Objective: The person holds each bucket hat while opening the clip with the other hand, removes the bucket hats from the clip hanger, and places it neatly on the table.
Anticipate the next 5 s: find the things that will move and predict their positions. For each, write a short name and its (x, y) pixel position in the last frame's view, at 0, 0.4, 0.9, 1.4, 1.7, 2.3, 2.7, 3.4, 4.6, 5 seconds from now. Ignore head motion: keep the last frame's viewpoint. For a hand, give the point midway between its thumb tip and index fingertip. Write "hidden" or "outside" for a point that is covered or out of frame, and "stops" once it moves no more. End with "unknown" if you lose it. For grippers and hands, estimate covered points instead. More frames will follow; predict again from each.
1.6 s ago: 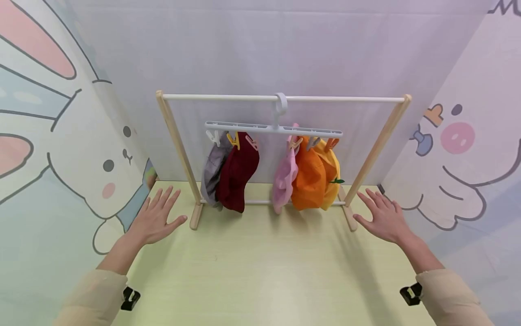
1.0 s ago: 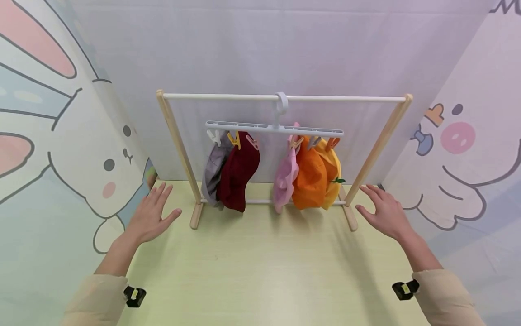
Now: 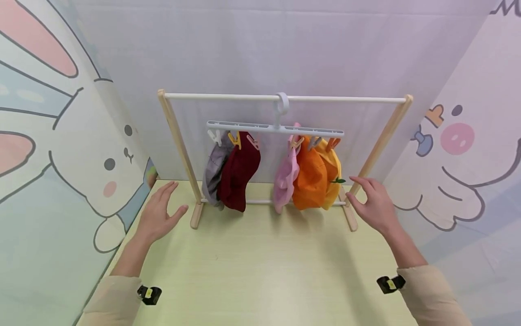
left hand: (177, 196) (184, 194) (188, 194) (193, 191) (196, 190) (201, 185) (204, 181) (208, 177) (208, 184) (209, 188)
right hand: (352, 188) (343, 183) (329, 180) (317, 175) (308, 171) (290, 164) (279, 164) (259, 162) (240, 158) (235, 159)

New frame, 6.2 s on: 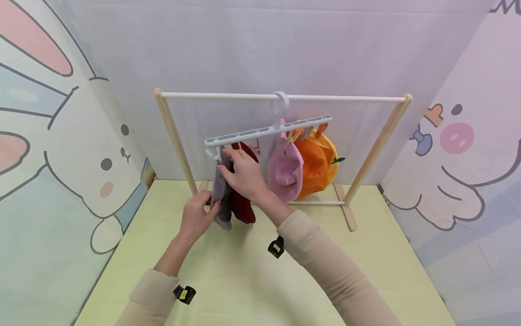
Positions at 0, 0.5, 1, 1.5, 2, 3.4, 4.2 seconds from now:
gray bucket hat: (220, 189) (221, 194) (226, 202) (228, 205) (229, 207) (227, 217) (227, 229)
left hand: (215, 203) (217, 208) (221, 212) (224, 215) (225, 218) (219, 216) (216, 217)

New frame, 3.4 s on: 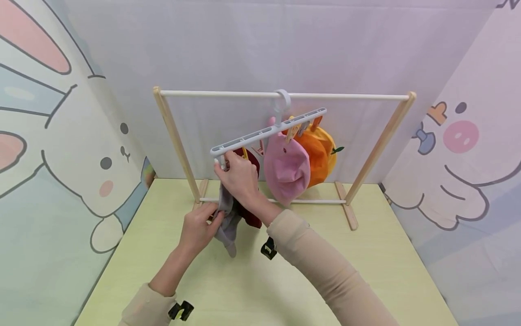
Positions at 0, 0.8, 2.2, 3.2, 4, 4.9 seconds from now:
gray bucket hat: (227, 217) (227, 229) (216, 227) (194, 229) (169, 234) (142, 240)
left hand: (219, 216) (216, 218) (203, 219) (178, 223) (150, 228) (122, 230)

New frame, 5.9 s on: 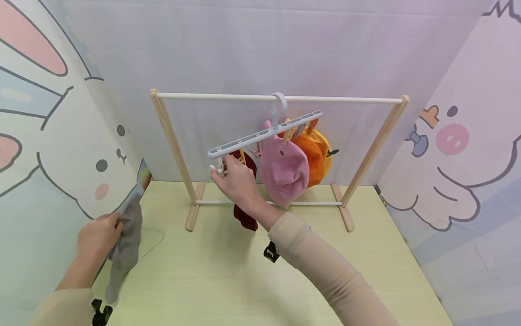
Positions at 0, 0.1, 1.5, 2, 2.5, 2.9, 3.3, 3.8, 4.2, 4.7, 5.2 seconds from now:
gray bucket hat: (127, 243) (128, 242) (145, 233) (139, 238) (134, 243) stops
left hand: (111, 228) (114, 226) (146, 231) (149, 235) (151, 241) (158, 244) (162, 246) (165, 248) stops
right hand: (216, 169) (216, 169) (216, 169) (216, 169) (216, 169) (216, 169) (216, 169) (215, 167) (214, 164) (214, 160) (214, 157)

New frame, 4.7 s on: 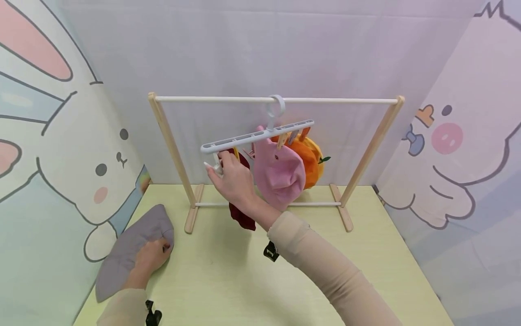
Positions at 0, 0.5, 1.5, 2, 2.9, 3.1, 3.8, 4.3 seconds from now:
left hand: (165, 253) (166, 253) (164, 253) (165, 253) (174, 235) (180, 230) (194, 219) (201, 215)
right hand: (211, 163) (211, 159) (214, 156) (216, 157) (217, 164) (218, 165) (223, 168) (233, 170)

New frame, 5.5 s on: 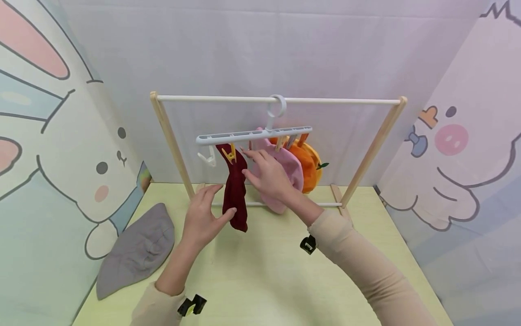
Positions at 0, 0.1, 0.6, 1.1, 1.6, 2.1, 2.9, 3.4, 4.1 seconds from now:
left hand: (226, 200) (227, 198) (235, 193) (239, 191) (237, 191) (234, 195) (233, 201) (237, 205) (238, 207)
right hand: (242, 161) (242, 161) (241, 159) (240, 157) (238, 158) (235, 158) (231, 155) stops

